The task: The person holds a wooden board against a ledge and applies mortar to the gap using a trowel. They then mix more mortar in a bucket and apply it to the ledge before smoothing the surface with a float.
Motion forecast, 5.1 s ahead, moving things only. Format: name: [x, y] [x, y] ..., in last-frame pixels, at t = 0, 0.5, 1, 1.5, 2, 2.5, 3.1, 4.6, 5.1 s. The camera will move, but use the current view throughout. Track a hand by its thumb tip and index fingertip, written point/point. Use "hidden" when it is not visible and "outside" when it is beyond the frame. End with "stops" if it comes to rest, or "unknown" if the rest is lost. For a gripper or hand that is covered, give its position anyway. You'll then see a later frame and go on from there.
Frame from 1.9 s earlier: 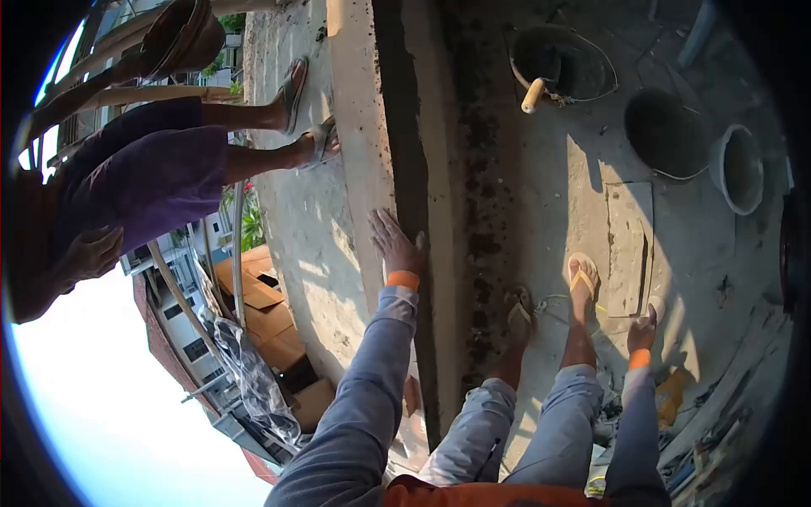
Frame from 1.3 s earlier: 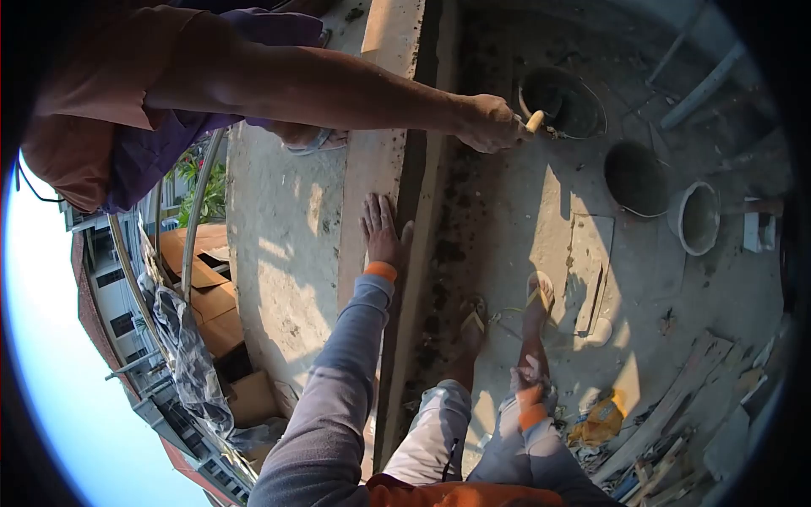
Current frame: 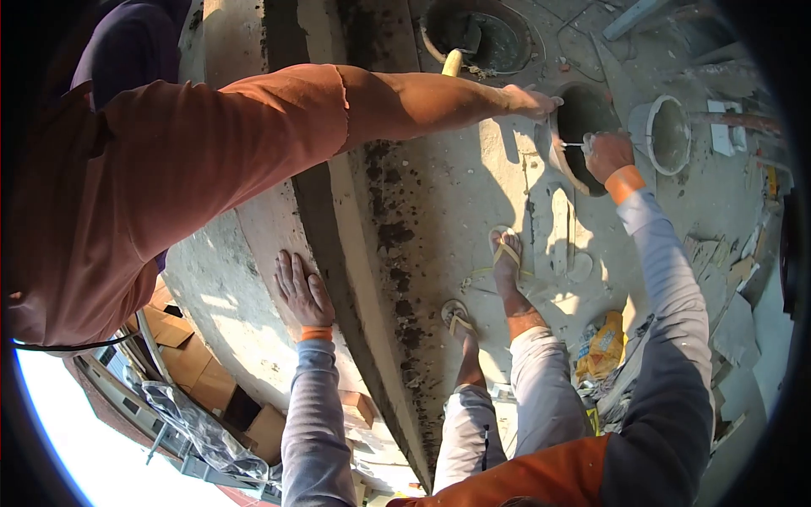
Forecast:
dark empty bucket: [585, 134] [542, 270] [557, 22] outside hidden hidden hidden hidden hidden
dark bucket of mortar: [479, 35] [479, 35] [479, 35] [479, 35] [489, 44] [478, 157] [484, 278] [467, 326] [467, 326]
trowel with wooden handle: [457, 53] [457, 53] [457, 53] [457, 53] [457, 53] [457, 53] [457, 53] [505, 303] [508, 317]
left hand: [312, 277]/[295, 255] [311, 282]/[293, 258] [314, 282]/[295, 257] [314, 280]/[295, 257] [311, 277]/[294, 256] [306, 283]/[294, 263] [333, 354]/[319, 340] unknown
right hand: [593, 147]/[594, 148] [560, 250]/[557, 232] [646, 235]/[650, 232] [481, 123]/[486, 128] [493, 56]/[494, 63] [490, 193]/[487, 192] [477, 313]/[494, 314] [505, 343]/[509, 333] [502, 363]/[509, 342]

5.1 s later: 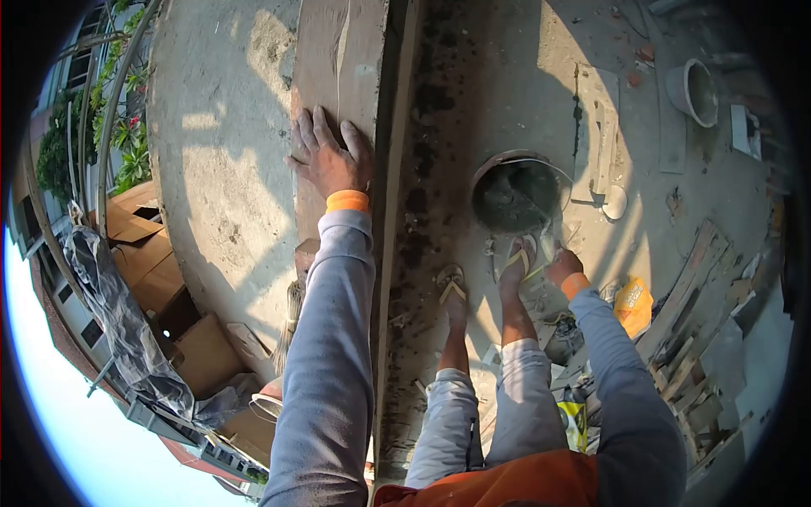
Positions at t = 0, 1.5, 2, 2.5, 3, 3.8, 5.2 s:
trowel with wooden handle: [546, 226] [525, 230] [536, 215] [535, 218] [496, 215] [449, 157] [382, 159]
right hand: [547, 265]/[555, 242] [531, 269]/[537, 244] [535, 243]/[550, 232] [538, 258]/[547, 242] [493, 249]/[493, 248] [428, 224]/[464, 204] [416, 220]/[420, 213]

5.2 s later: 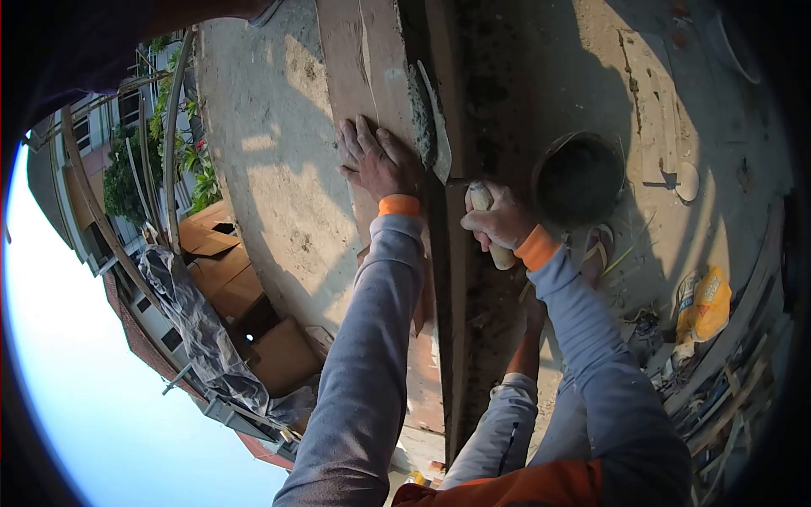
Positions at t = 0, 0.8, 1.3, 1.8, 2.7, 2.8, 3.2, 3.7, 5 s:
trowel with wooden handle: [444, 158] [450, 216] [462, 170] [460, 151] [428, 111] [438, 106] [465, 156] [479, 149] [469, 184]
right hand: [468, 219]/[473, 211] [458, 258]/[458, 237] [476, 232]/[481, 225] [471, 194]/[475, 190] [448, 147]/[454, 142] [457, 147]/[460, 139] [478, 188]/[486, 177] [507, 190]/[512, 183] [484, 223]/[483, 209]

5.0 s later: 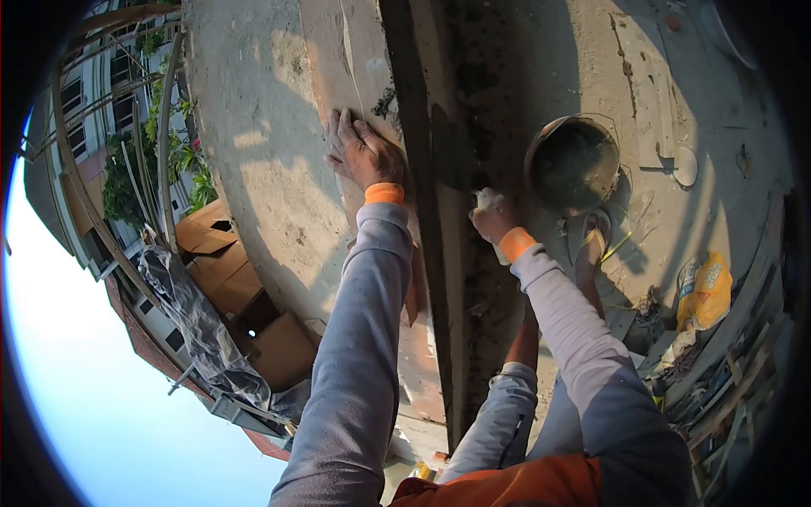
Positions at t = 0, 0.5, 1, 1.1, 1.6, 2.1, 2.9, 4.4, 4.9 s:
trowel with wooden handle: [461, 171] [453, 201] [486, 255] [529, 231] [561, 204] stops
wooden plastering float: [646, 94] [646, 94] [646, 94] [646, 94] [646, 94] [654, 106] [470, 171] [449, 104] [450, 179]
right hand: [476, 210]/[475, 196] [463, 238]/[466, 224] [501, 288]/[504, 280] [530, 267]/[532, 265] [656, 169]/[669, 158] [666, 127]/[679, 119] [477, 195]/[486, 186] [449, 118]/[463, 105] [448, 202]/[470, 183]

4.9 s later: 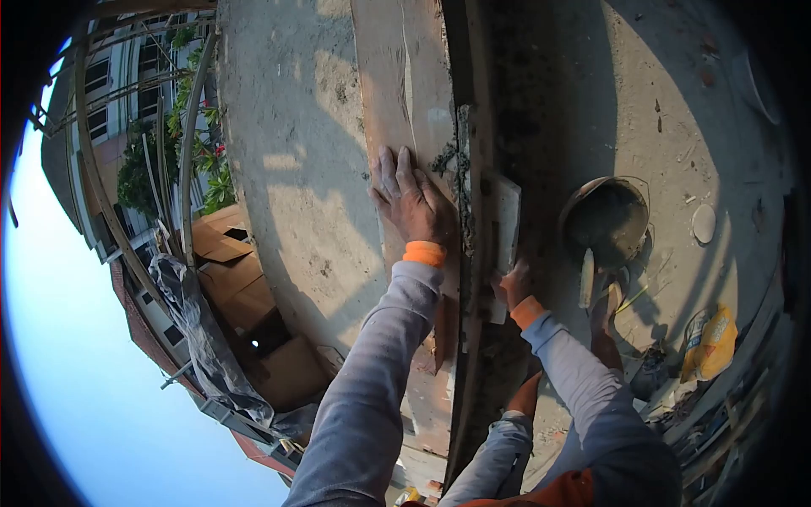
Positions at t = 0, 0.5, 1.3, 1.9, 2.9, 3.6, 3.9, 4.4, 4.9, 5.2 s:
wooden plastering float: [489, 234] [491, 233] [494, 155] [489, 169] [485, 256] [477, 289] [488, 164] [478, 168] [498, 172] [485, 238]
right hand: [486, 258]/[508, 239] [490, 263]/[511, 235] [499, 182]/[505, 172] [491, 204]/[503, 190] [483, 287]/[502, 261] [480, 321]/[493, 303] [500, 195]/[510, 181] [488, 207]/[503, 192] [501, 194]/[504, 187] [484, 270]/[501, 250]

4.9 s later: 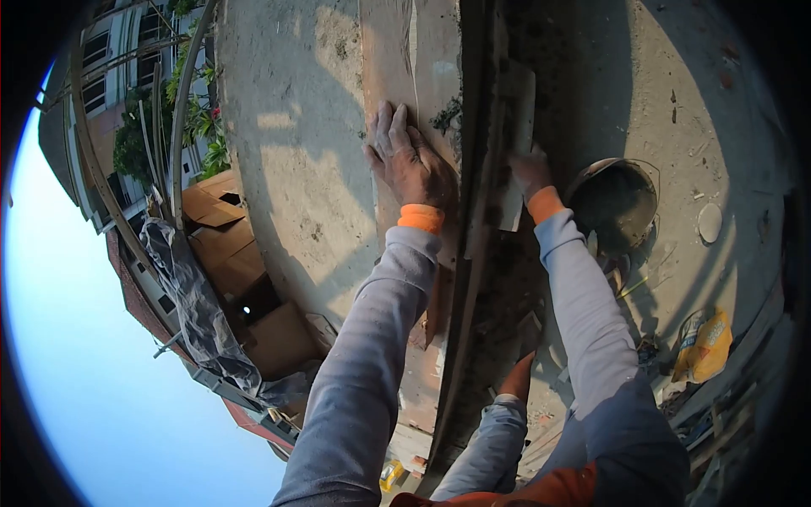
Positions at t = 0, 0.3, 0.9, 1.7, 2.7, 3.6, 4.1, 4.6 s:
wooden plastering float: [504, 139] [487, 206] [477, 259] [669, 291] [681, 267] [691, 276] stops
left hand: [412, 130]/[404, 108] [411, 130]/[404, 108] [414, 127]/[405, 107] [425, 131]/[410, 117] [486, 197]/[436, 167] [501, 449]/[508, 428] [392, 435]/[383, 417] [447, 431]/[442, 413]
right hand: [506, 163]/[510, 156] [483, 241]/[503, 221] [481, 300]/[500, 282] [663, 308]/[668, 304] [672, 280]/[685, 286] [630, 449]/[636, 447] [616, 474]/[618, 470] [660, 482]/[667, 477]

